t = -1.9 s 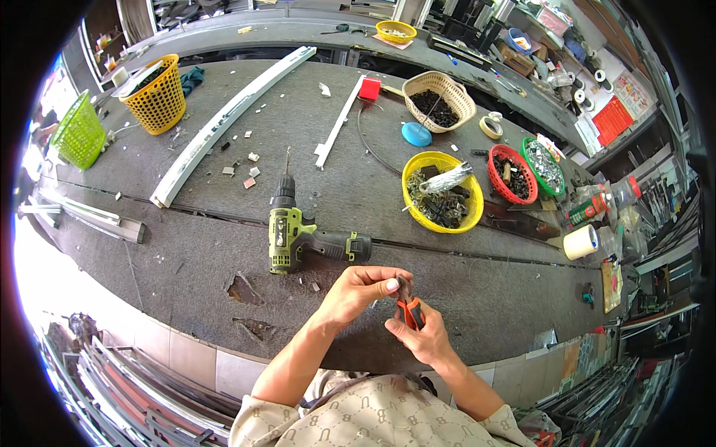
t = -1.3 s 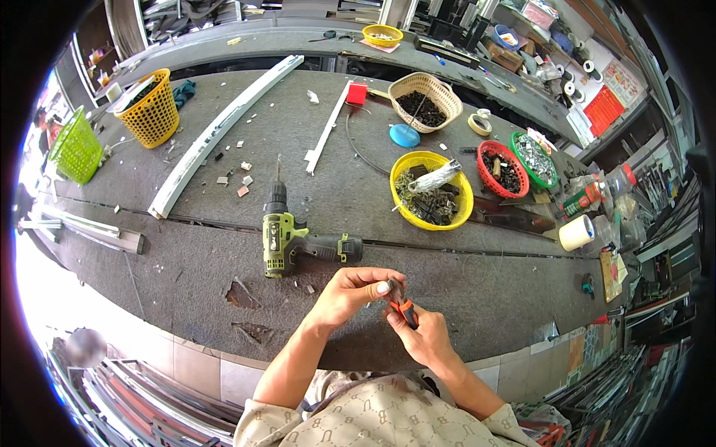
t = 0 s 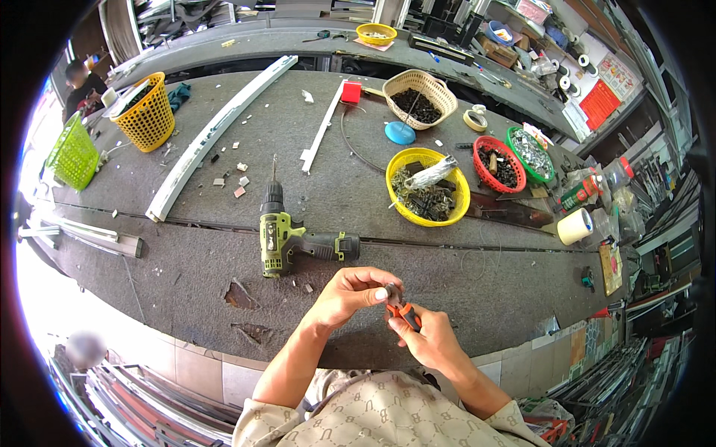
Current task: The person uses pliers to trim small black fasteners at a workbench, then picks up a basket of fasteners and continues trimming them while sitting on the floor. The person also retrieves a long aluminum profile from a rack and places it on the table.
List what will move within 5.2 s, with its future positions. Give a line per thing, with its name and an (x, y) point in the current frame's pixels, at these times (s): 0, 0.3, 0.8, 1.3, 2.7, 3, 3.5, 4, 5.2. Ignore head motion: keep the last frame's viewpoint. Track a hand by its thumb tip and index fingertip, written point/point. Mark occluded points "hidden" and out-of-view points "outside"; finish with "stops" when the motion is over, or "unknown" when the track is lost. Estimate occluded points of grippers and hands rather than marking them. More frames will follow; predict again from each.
orange-handled cutting pliers: (404, 311) (402, 311) (401, 307) (401, 308) (400, 310) (411, 297) (405, 295) (423, 273) (425, 286)
small black fastener: (389, 291) (386, 288) (386, 286) (391, 289) (381, 275) (378, 270) (379, 265) (397, 283) (398, 289)
left hand: (383, 295)/(395, 285) (382, 293)/(394, 285) (381, 290)/(395, 282) (388, 292)/(398, 284) (374, 281)/(382, 270) (371, 273)/(378, 259) (372, 268)/(375, 258) (390, 287)/(391, 267) (390, 293)/(394, 283)
right hand: (391, 320)/(394, 318) (391, 320)/(396, 318) (384, 317)/(393, 316) (374, 321)/(388, 319) (390, 321)/(395, 316) (406, 299)/(410, 290) (395, 309)/(397, 300) (400, 287)/(403, 282) (406, 295)/(408, 287)

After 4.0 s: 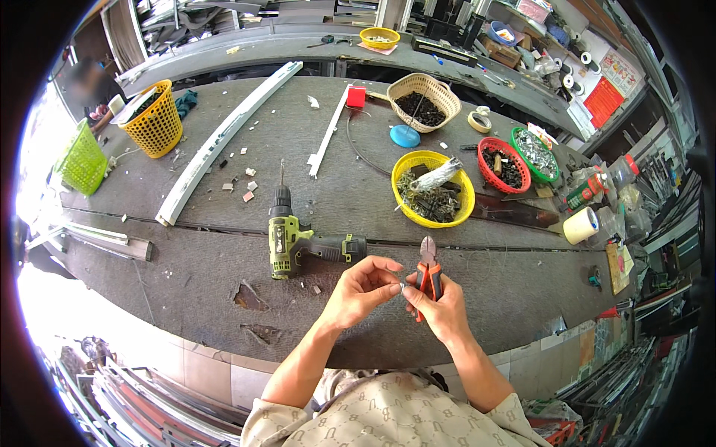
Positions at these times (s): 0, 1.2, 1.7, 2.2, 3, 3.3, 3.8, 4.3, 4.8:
orange-handled cutting pliers: (428, 274) (431, 287) (416, 301) (413, 294) (407, 286) (402, 281) (410, 275) (410, 279) hidden
small black fastener: (403, 284) (404, 290) (386, 269) (391, 272) (387, 267) (383, 264) hidden hidden hidden
left hand: (397, 287)/(397, 268) (397, 294)/(400, 284) (379, 272)/(382, 266) (387, 274)/(382, 259) (383, 269)/(366, 262) (379, 265)/(363, 264) (385, 253)/(376, 252) (392, 265)/(402, 258) (398, 267)/(406, 268)
right hand: (406, 287)/(409, 282) (412, 295)/(414, 288) (409, 311)/(413, 302) (412, 306)/(414, 289) (415, 305)/(413, 281) (416, 296)/(412, 279) (411, 285)/(407, 268) (404, 293)/(403, 279) (410, 298)/(408, 289)

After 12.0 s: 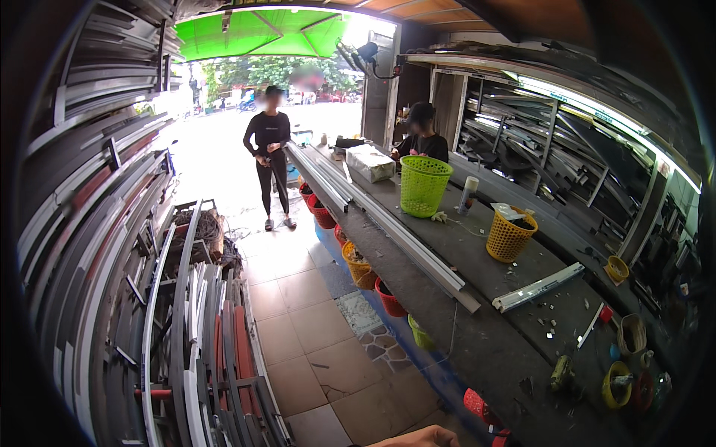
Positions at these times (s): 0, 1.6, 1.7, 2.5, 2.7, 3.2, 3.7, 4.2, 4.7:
orange-handled cutting pliers: hidden outside outside outside outside (580, 441) stops
small black fastener: hidden outside outside (588, 445) (592, 435) (591, 425) stops
left hand: outside outside outside (587, 445)/(588, 444) (591, 435)/(593, 435) (590, 426)/(592, 424) stops
right hand: outside outside outside outside outside (572, 442)/(573, 440) (573, 439)/(576, 438) stops

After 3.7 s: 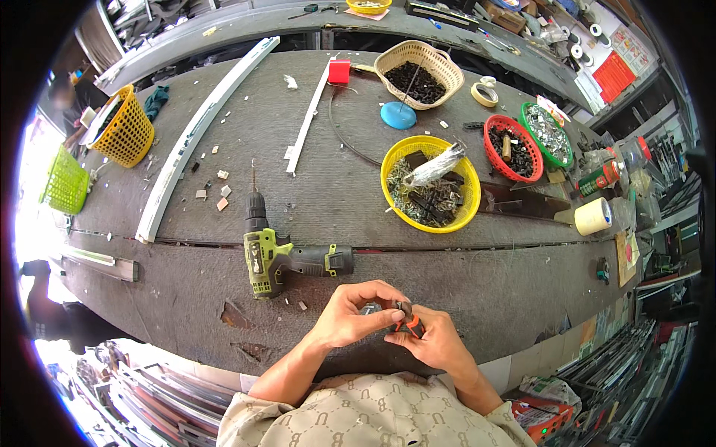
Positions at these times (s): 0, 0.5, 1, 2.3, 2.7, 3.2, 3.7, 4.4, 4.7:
orange-handled cutting pliers: (409, 322) (407, 322) (408, 322) (426, 305) (428, 304) hidden hidden hidden hidden
small black fastener: (401, 310) (396, 309) (394, 311) (392, 295) (395, 298) hidden hidden hidden hidden
left hand: (400, 316)/(405, 304) (395, 315)/(400, 304) (393, 316)/(399, 305) (387, 304)/(386, 294) (388, 307)/(388, 297) (407, 289)/(410, 275) (380, 379)/(381, 358) (376, 444)/(383, 426) outside/(347, 433)
right hand: (387, 337)/(399, 325) (386, 332)/(395, 326) (386, 332)/(395, 328) (429, 313)/(426, 283) (435, 311)/(429, 286) (407, 314)/(413, 319) (385, 406)/(385, 398) (382, 444)/(379, 439) outside/(351, 441)

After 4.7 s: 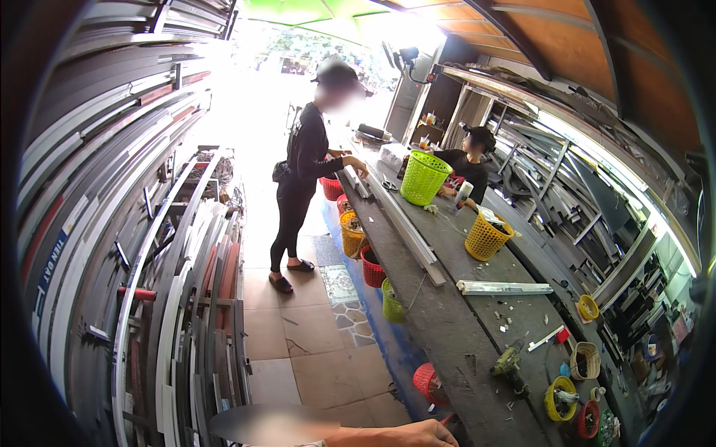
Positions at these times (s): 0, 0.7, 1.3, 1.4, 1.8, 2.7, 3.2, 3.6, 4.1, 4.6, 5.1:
small black fastener: hidden hidden hidden hidden hidden outside outside (567, 428) outside hidden hidden
left hand: outside outside outside outside outside outside outside (565, 426)/(567, 428) outside unknown

